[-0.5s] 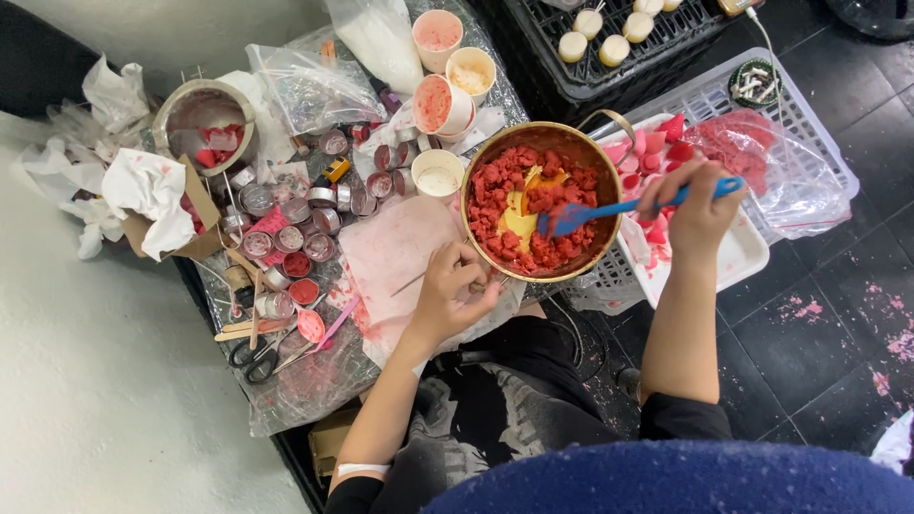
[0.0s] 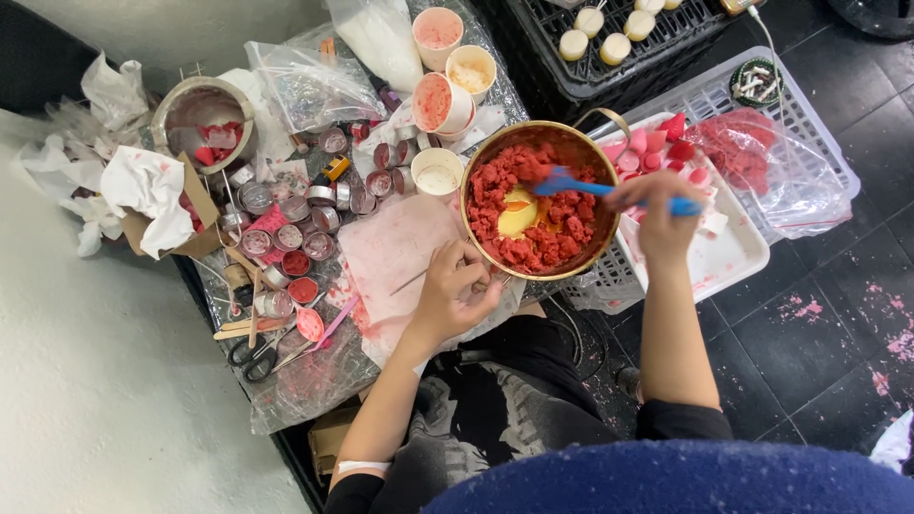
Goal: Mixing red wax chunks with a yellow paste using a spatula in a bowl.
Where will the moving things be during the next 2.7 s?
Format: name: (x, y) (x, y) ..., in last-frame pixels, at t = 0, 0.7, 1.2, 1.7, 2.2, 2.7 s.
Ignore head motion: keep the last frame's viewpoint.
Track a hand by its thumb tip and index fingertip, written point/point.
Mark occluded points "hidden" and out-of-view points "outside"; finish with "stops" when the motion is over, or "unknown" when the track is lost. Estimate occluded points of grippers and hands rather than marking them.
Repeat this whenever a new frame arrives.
gold metal pot of red wax chunks: (540, 200) (538, 202) (552, 210) (533, 196) (523, 192) (531, 191)
blue spatula: (614, 193) (565, 163) (633, 201) (627, 206) (664, 185) (673, 205)
left hand: (497, 287)/(475, 292) (498, 286)/(475, 291) (497, 281)/(475, 291) (491, 276)/(467, 289) (486, 268)/(460, 281) (502, 276)/(473, 286)
right hand: (658, 181)/(634, 200) (612, 122)/(578, 173) (728, 175)/(675, 213) (723, 172)/(668, 215) (746, 164)/(685, 189) (758, 212)/(690, 212)

